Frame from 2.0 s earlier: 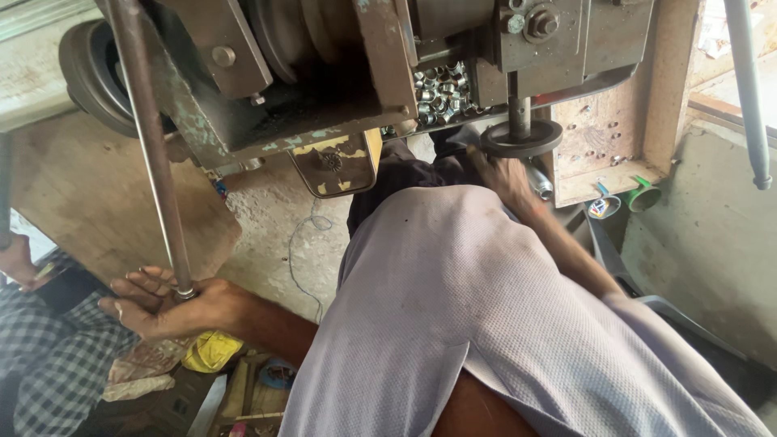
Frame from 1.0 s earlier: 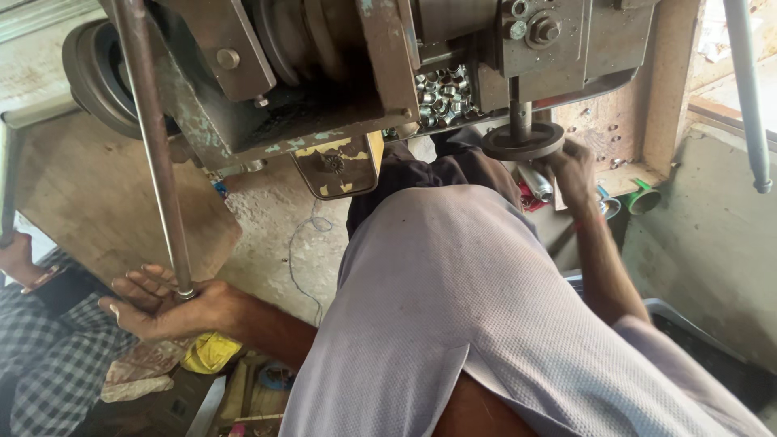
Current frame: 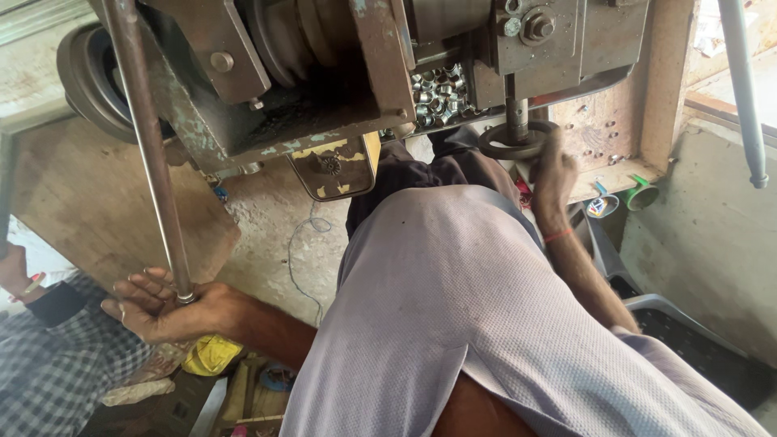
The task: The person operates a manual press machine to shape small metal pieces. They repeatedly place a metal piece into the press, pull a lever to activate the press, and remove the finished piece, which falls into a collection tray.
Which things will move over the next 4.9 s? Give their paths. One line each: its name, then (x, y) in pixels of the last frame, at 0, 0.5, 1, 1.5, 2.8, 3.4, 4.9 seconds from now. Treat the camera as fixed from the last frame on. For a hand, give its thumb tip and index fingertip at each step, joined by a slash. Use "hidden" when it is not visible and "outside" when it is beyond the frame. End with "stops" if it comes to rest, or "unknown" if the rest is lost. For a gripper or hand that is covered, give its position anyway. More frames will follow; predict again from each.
left hand: (124, 312)/(101, 299) (122, 313)/(101, 300) (104, 317)/(109, 301) (118, 310)/(93, 300) (120, 315)/(97, 302) (115, 316)/(94, 301) (121, 312)/(99, 299)
right hand: (557, 136)/(525, 164) (519, 164)/(511, 162) (487, 160)/(487, 156) (505, 147)/(496, 165) (501, 178)/(493, 178) (520, 154)/(512, 146) (520, 164)/(515, 163)

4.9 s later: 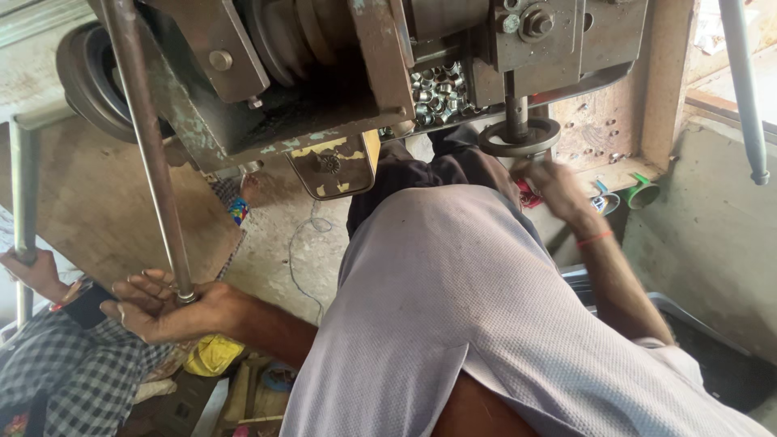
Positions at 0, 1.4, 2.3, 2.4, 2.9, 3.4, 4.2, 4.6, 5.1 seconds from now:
left hand: (121, 313)/(99, 300) (124, 313)/(100, 303) (133, 314)/(116, 298) (128, 316)/(109, 302) (117, 314)/(97, 300) (119, 310)/(95, 299) (118, 314)/(97, 299) (112, 317)/(106, 299) (113, 318)/(93, 301)
right hand: (520, 163)/(515, 162) (589, 119)/(539, 135) (499, 147)/(490, 139) (502, 140)/(492, 135) (503, 147)/(503, 143) (581, 123)/(535, 136) (516, 157)/(510, 163) (501, 150)/(487, 141) (490, 152)/(489, 147)

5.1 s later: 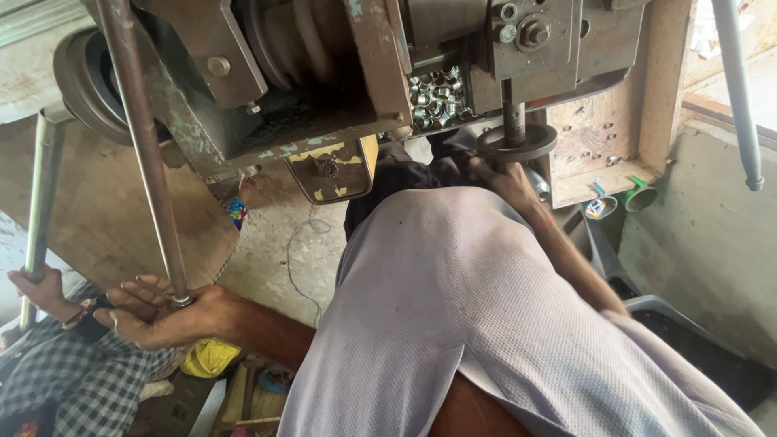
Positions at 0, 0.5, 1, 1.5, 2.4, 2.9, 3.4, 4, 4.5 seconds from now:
left hand: (114, 323)/(94, 306) (119, 321)/(96, 308) (118, 317)/(103, 298) (135, 316)/(118, 300) (122, 317)/(96, 306) (126, 318)/(101, 305) (122, 320)/(101, 304) (115, 321)/(96, 303) (121, 318)/(98, 306)
right hand: (488, 155)/(488, 151) (581, 124)/(535, 143) (498, 149)/(497, 152) (502, 151)/(497, 141) (578, 136)/(536, 145) (549, 140)/(524, 167) (512, 167)/(510, 172) (506, 162)/(499, 162) (558, 139)/(525, 156)

